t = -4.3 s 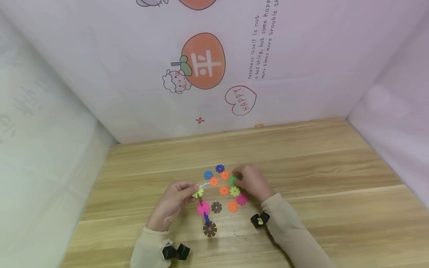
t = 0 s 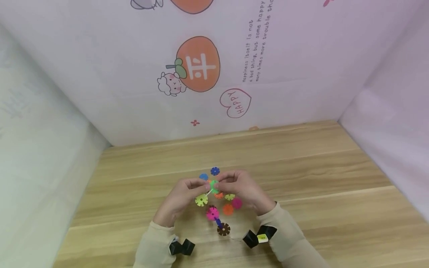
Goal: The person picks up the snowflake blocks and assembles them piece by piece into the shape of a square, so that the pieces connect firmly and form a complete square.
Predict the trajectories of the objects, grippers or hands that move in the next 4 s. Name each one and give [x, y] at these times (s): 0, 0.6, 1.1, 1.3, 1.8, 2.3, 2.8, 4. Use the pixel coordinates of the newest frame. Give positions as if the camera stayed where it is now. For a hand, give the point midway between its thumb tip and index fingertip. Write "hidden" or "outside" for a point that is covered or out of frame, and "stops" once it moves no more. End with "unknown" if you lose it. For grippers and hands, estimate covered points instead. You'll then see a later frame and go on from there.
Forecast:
multicolored snowflake block chain: [212, 214] [218, 213] [209, 210] [209, 210] [214, 207] [217, 207] [221, 214] [225, 221]
white snowflake block: [208, 194] [205, 197] [195, 193] [195, 193] [197, 194] [199, 195] [204, 199] [208, 204]
green snowflake block: [214, 187] [208, 189] [198, 186] [198, 185] [199, 185] [200, 186] [206, 191] [211, 195]
pink snowflake block: [237, 203] [237, 203] [237, 203] [235, 202] [235, 199] [232, 187] [227, 175] [217, 183]
left hand: [215, 187] [210, 188] [201, 183] [201, 184] [202, 184] [204, 186] [210, 189] [216, 194]
right hand: [217, 185] [220, 179] [240, 198] [241, 202] [240, 204] [238, 189] [231, 176] [221, 185]

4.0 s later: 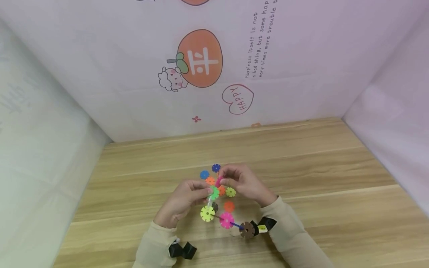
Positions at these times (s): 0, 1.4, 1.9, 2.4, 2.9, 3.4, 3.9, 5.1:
multicolored snowflake block chain: [227, 220] [224, 226] [231, 222] [230, 215] [228, 211] [227, 209] [227, 210] [228, 215]
pink snowflake block: [219, 182] [219, 186] [217, 184] [212, 181] [209, 179] [207, 179] [208, 178] [212, 181]
yellow snowflake block: [231, 192] [231, 192] [231, 192] [231, 192] [231, 192] [230, 190] [231, 188] [232, 171]
left hand: [218, 192] [219, 193] [221, 191] [216, 188] [213, 186] [212, 185] [212, 185] [216, 189]
right hand: [223, 183] [222, 187] [221, 184] [228, 170] [231, 181] [233, 194] [233, 192] [235, 171]

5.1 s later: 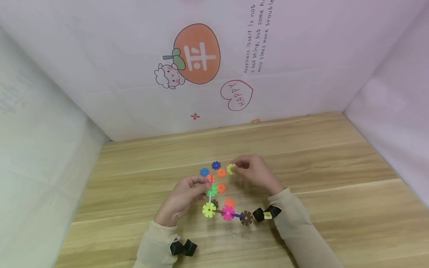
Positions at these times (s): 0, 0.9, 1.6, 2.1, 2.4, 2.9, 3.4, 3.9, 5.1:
multicolored snowflake block chain: [228, 213] [228, 221] [226, 224] [226, 226] [226, 226] [225, 226] [226, 226] [223, 230] [215, 232]
white snowflake block: [210, 199] [213, 203] [213, 206] [213, 206] [213, 207] [213, 207] [212, 207] [212, 209] [201, 218]
green snowflake block: [212, 191] [217, 195] [217, 198] [218, 198] [218, 199] [218, 199] [217, 200] [218, 202] [204, 208]
pink snowflake block: [211, 179] [219, 184] [220, 187] [220, 188] [220, 188] [221, 188] [220, 189] [220, 192] [206, 197]
yellow snowflake block: [231, 169] [224, 174] [224, 176] [225, 178] [225, 178] [225, 178] [225, 179] [225, 183] [207, 189]
left hand: [215, 187] [221, 190] [223, 193] [223, 194] [224, 193] [223, 194] [223, 194] [223, 196] [213, 191]
right hand: [235, 168] [227, 172] [226, 174] [227, 175] [227, 176] [227, 176] [227, 177] [227, 181] [211, 188]

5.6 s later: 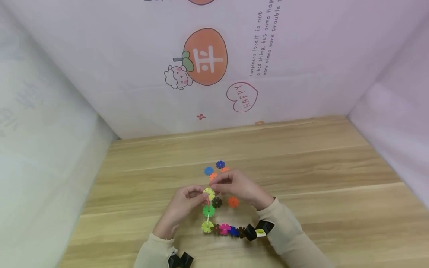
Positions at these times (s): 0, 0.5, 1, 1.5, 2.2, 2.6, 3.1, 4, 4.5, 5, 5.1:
green snowflake block: [208, 211] [203, 213] [200, 214] [201, 215] [202, 215] [202, 216] [204, 215] stops
pink snowflake block: [209, 203] [202, 205] [197, 206] [199, 206] [200, 207] [201, 207] [203, 207] stops
yellow snowflake block: [209, 194] [202, 196] [197, 198] [198, 198] [199, 199] [200, 199] [202, 199] stops
orange snowflake block: [233, 202] [233, 202] [233, 202] [233, 202] [232, 200] [233, 198] [228, 190] [219, 188] [216, 188] stops
left hand: [213, 196] [207, 198] [201, 200] [202, 200] [202, 201] [204, 200] [206, 199] stops
right hand: [215, 188] [236, 182] [238, 192] [235, 200] [235, 202] [236, 200] [234, 190] [223, 187] [220, 187] stops

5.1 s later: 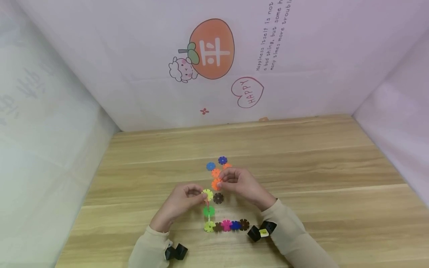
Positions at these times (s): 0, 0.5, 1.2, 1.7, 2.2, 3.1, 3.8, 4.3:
orange snowflake block: [217, 185] [216, 185] [219, 191] [216, 195] [217, 195] [215, 196] stops
right hand: [222, 184] [221, 185] [223, 194] [224, 198] [224, 199] [224, 199] [226, 189] [223, 196]

